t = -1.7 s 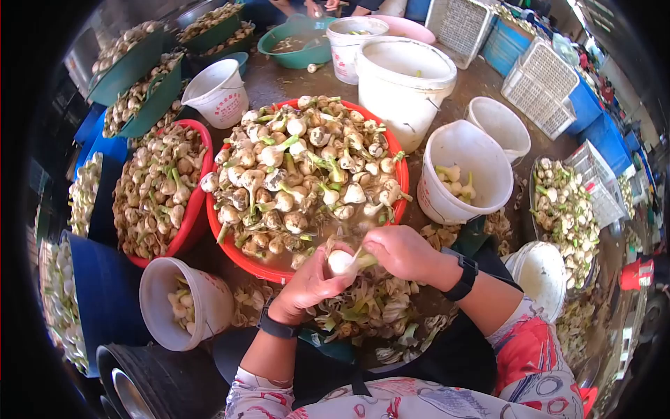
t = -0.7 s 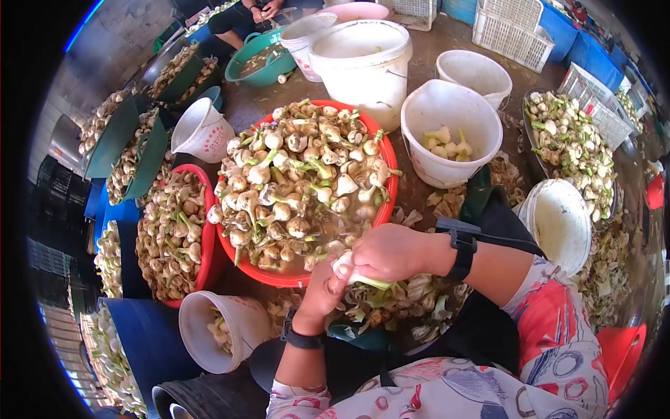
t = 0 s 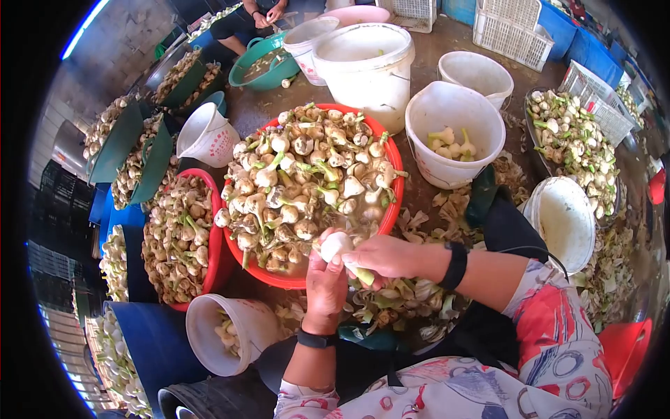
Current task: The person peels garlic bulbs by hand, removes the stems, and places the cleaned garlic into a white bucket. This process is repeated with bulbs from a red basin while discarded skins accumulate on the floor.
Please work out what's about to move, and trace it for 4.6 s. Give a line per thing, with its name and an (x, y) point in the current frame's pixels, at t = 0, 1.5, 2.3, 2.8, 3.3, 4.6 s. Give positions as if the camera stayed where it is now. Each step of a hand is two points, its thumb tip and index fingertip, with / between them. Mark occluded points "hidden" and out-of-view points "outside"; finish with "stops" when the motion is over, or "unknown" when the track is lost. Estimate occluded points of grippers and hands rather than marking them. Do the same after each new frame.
garlic bulb with green stem: (336, 248) (279, 249) hidden hidden hidden hidden
garlic bulb with green stem: hidden hidden hidden (315, 247) (345, 250) (314, 238)
left hand: (340, 255)/(331, 230) (367, 263)/(372, 254) (302, 255)/(309, 256) (308, 253)/(314, 231) (339, 253)/(343, 234) (302, 253)/(308, 231)
right hand: (349, 254)/(354, 275) (280, 246)/(277, 237) (314, 253)/(323, 248) (331, 238)/(328, 230) (362, 224)/(372, 225) (375, 239)/(381, 222)

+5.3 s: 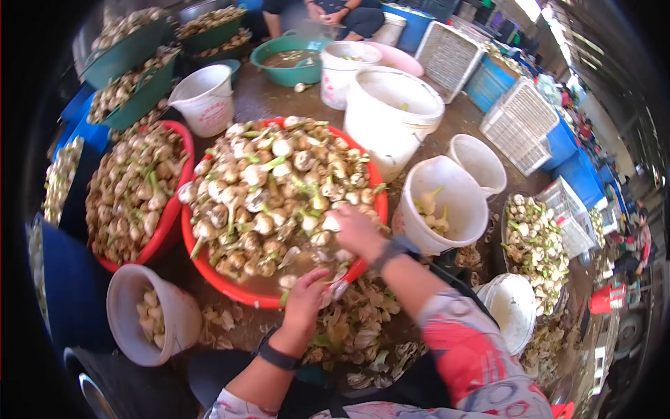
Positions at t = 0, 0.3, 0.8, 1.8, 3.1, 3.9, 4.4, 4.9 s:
garlic bulb with green stem: hidden (311, 250) (301, 277) (325, 273) hidden hidden hidden hidden
garlic bulb with thin green stem: hidden hidden hidden hidden hidden (293, 260) (318, 294) hidden
left hand: (323, 286)/(326, 272) (312, 276)/(315, 266) (280, 265)/(297, 257) (339, 281)/(325, 261) (321, 278)/(331, 276) (301, 264)/(311, 260) (300, 285)/(310, 284) (310, 266)/(320, 269)
right hand: (339, 228)/(332, 213) (326, 245)/(334, 241) (317, 272)/(325, 276) (352, 268)/(352, 274) (356, 225)/(362, 224) (309, 245)/(300, 236) (326, 297)/(337, 311) (344, 284)/(351, 294)

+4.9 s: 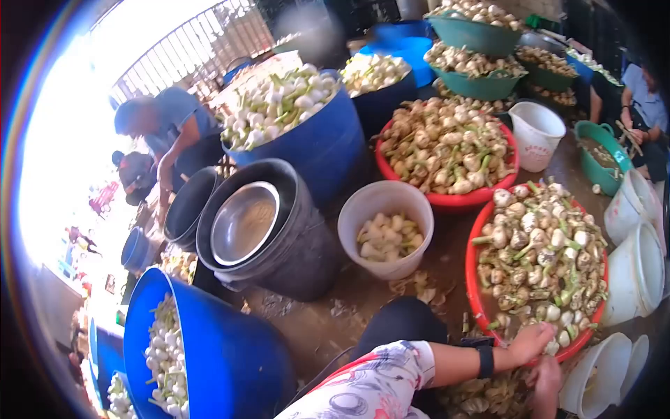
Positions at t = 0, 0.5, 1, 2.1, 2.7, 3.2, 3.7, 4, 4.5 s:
garlic bulb with thin green stem: hidden hidden hidden hidden (582, 350) (576, 364) (575, 358) (566, 359) (582, 365)
left hand: (553, 332)/(547, 339) (547, 350)/(539, 350) (541, 361)/(533, 361) (585, 347)/(578, 352) (589, 331)/(588, 352) (585, 345)/(584, 365) (582, 339)/(580, 359) (575, 339)/(573, 357) (593, 355)/(590, 359)
right hand: (542, 361)/(536, 370) (547, 359)/(538, 373) (540, 370)/(532, 378) (532, 384)/(536, 386) (585, 370)/(589, 363) (573, 383)/(571, 385) (571, 377)/(567, 379) (560, 377)/(556, 380) (576, 377)/(577, 374)

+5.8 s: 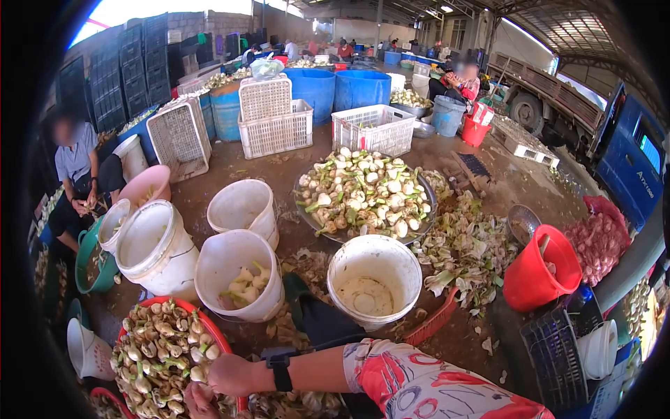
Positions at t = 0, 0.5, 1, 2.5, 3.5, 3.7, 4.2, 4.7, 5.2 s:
garlic bulb with thin green stem: (207, 390) (209, 393) (209, 391) (198, 385) (196, 380) (183, 391) (194, 384) (186, 385) (190, 390)
left hand: (197, 393)/(193, 379) (198, 392)/(199, 383) (212, 393)/(208, 385) (215, 403)/(196, 387) (201, 391)/(214, 392) (188, 402)/(199, 399) (200, 394)/(211, 395) (195, 395)/(203, 396) (195, 402)/(210, 403)
right hand: (219, 389)/(225, 386) (227, 392)/(228, 389) (223, 387)/(227, 384) (212, 386)/(216, 382) (195, 366)/(200, 368) (190, 333)/(194, 345) (202, 385)/(210, 380) (198, 383)/(196, 380) (197, 344)/(207, 341)

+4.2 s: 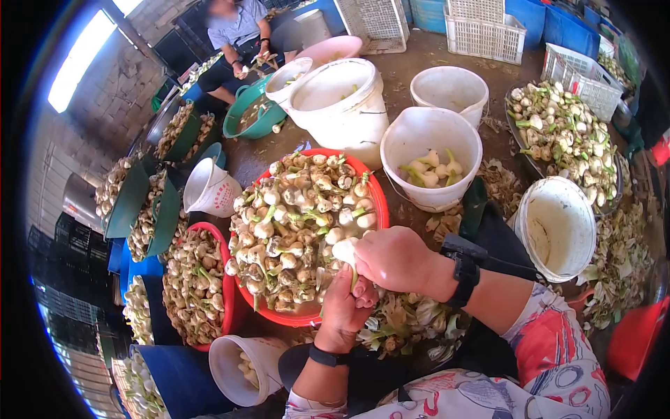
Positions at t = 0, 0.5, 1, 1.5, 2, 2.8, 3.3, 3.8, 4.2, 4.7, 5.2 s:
garlic bulb with thin green stem: (347, 251) (337, 250) (341, 258) (460, 224) (533, 198) (302, 286) hidden hidden hidden hidden hidden
large garlic bulb with green stem: hidden hidden hidden hidden hidden hidden hidden hidden hidden (275, 292) (279, 314)
left hand: (343, 264)/(358, 271) (337, 263)/(349, 269) (338, 274)/(357, 281) (342, 263)/(346, 260) (367, 280)/(367, 281) (290, 306)/(300, 301) (232, 320)/(231, 323) (241, 320)/(239, 312) (281, 290)/(288, 290) (267, 294)/(279, 284) (283, 318)/(278, 304)
right hand: (360, 257)/(372, 254) (357, 254)/(357, 249) (380, 207)/(391, 208) (379, 213)/(386, 213) (539, 176)/(528, 184) (301, 269)/(293, 258) (261, 342)/(255, 336) (332, 260)/(329, 260) (340, 241)/(345, 237) (290, 285)/(283, 276) (292, 312)/(293, 306)

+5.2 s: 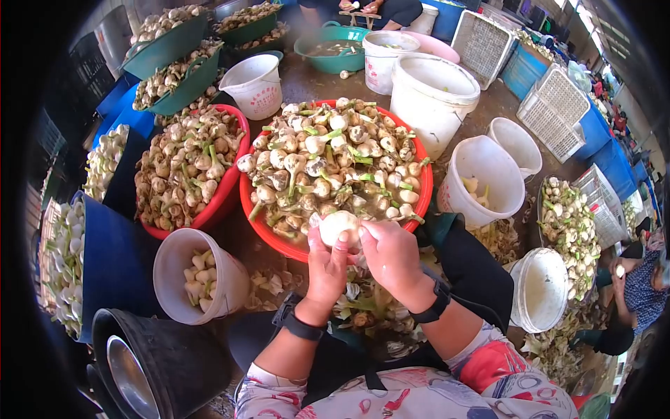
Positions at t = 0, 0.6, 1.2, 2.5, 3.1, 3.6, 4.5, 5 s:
large garlic bulb with green stem: (339, 228) (313, 218) (335, 230) (353, 239) hidden hidden hidden hidden
garlic bulb with green stem: hidden hidden hidden hidden hidden hidden (339, 235) (318, 232)
left hand: (345, 234)/(334, 219) (301, 216)/(321, 210) (343, 232)/(343, 218) (332, 232)/(355, 240) (357, 233)/(361, 232) (352, 223)/(359, 226) (345, 241)/(339, 224) (294, 217)/(329, 219)
right hand: (364, 232)/(364, 227) (372, 221)/(380, 226) (371, 234)/(367, 235) (361, 244)/(362, 232) (365, 180)/(365, 177) (368, 205)/(372, 207) (361, 235)/(360, 228) (364, 216)/(363, 215)

